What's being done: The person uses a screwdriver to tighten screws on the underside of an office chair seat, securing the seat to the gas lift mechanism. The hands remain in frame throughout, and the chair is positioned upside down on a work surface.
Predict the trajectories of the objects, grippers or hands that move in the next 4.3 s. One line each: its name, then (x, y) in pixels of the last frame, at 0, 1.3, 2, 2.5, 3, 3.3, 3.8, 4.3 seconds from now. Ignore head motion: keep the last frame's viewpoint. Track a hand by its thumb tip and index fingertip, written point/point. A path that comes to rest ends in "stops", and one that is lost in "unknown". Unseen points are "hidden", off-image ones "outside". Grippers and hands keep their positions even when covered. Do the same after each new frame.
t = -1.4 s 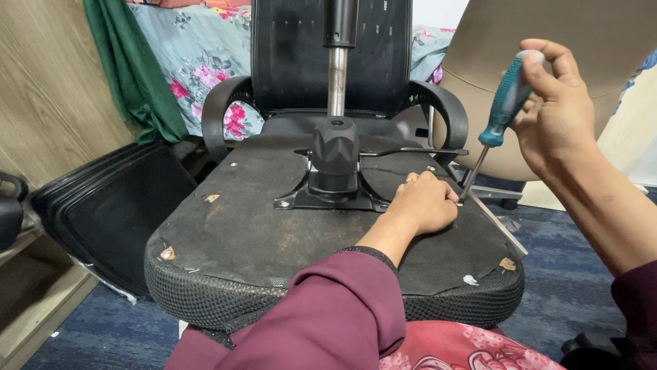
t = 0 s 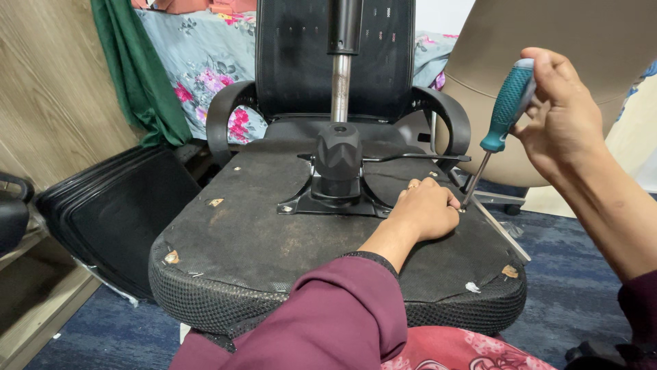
right hand: (545, 57)/(530, 57) (524, 62)/(520, 55) (530, 56)/(521, 58) (524, 66)/(524, 56) (539, 68)/(534, 54) (524, 65)/(522, 53) (544, 65)/(531, 61) (548, 50)/(524, 58)

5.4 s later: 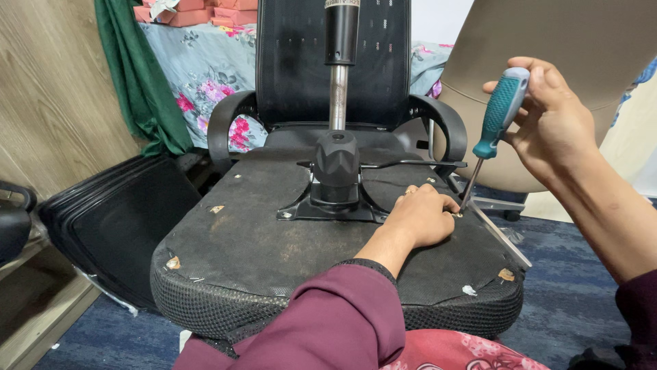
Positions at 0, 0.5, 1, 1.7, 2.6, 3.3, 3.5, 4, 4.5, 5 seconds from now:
right hand: (538, 69)/(514, 68) (521, 68)/(515, 65) (515, 69)/(512, 62) (532, 61)/(516, 65) (527, 63)/(517, 61) (535, 64)/(522, 62) (542, 67)/(524, 64) (545, 71)/(522, 72) (544, 73)/(521, 73) (533, 61)/(522, 62)

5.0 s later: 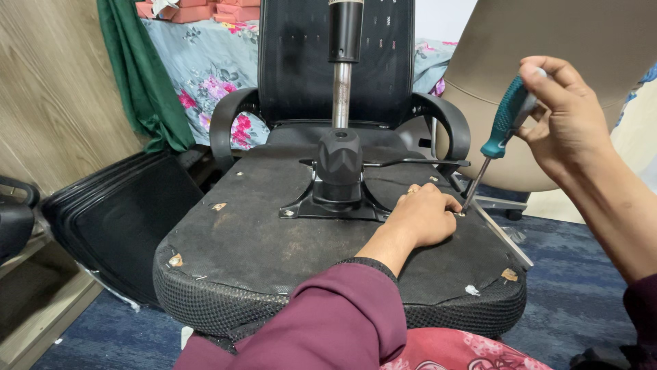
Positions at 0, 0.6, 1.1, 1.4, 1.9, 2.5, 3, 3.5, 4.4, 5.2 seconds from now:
right hand: (538, 60)/(527, 61) (549, 70)/(529, 66) (546, 63)/(527, 63) (541, 75)/(525, 66) (549, 69)/(527, 72) (532, 58)/(521, 54) (558, 69)/(532, 63) (560, 65)/(532, 69) (551, 59)/(527, 66) (541, 72)/(526, 67)

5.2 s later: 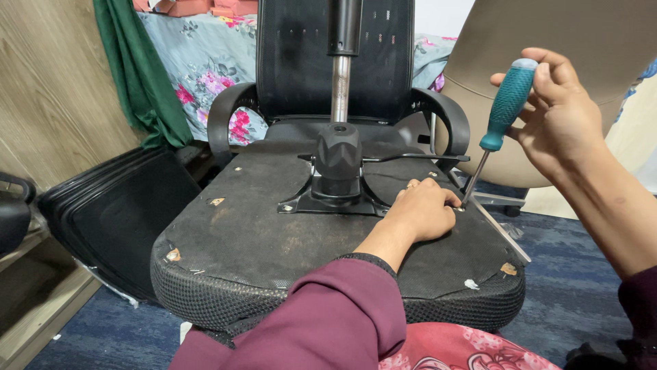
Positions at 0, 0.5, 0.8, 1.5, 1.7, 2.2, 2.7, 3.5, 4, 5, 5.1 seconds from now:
right hand: (542, 66)/(527, 61) (550, 60)/(526, 61) (542, 63)/(523, 56) (533, 57)/(528, 53) (545, 61)/(531, 63) (542, 56)/(529, 57) (528, 60)/(525, 51) (529, 61)/(527, 54) (529, 65)/(523, 51) (524, 61)/(520, 55) (536, 63)/(522, 56)

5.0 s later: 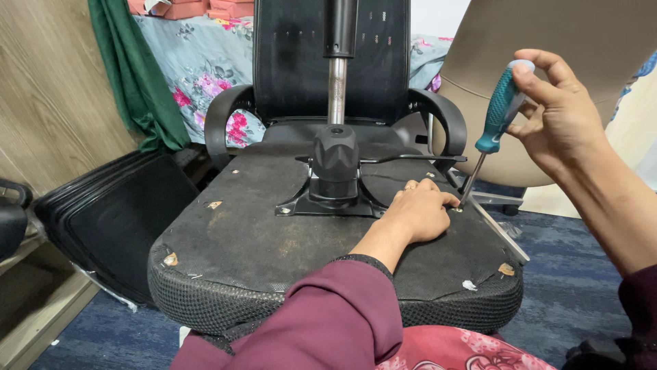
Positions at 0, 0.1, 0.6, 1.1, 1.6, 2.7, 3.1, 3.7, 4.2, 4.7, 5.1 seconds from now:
right hand: (521, 62)/(517, 55) (533, 63)/(518, 57) (546, 66)/(524, 68) (526, 60)/(524, 54) (523, 65)/(525, 54) (545, 61)/(528, 61) (545, 60)/(527, 62) (539, 67)/(526, 60) (543, 68)/(526, 61) (546, 57)/(525, 60) (544, 66)/(523, 67)

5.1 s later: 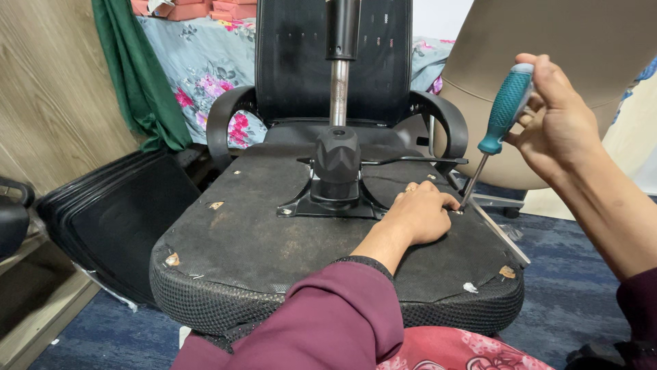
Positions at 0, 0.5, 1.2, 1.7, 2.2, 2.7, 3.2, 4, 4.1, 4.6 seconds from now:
left hand: (443, 214)/(457, 208) (443, 214)/(458, 207) (443, 214)/(458, 207) (441, 213)/(458, 207) (442, 213)/(458, 207) (452, 215)/(457, 210) (453, 209)/(442, 202) (457, 202)/(440, 196) (455, 205)/(451, 205) (481, 165)/(485, 159)
right hand: (545, 69)/(524, 71) (523, 64)/(518, 52) (536, 65)/(519, 66) (531, 68)/(527, 57) (544, 72)/(525, 64) (529, 73)/(521, 63) (514, 78)/(519, 57) (518, 73)/(526, 53) (510, 75)/(517, 53) (523, 62)/(524, 45)

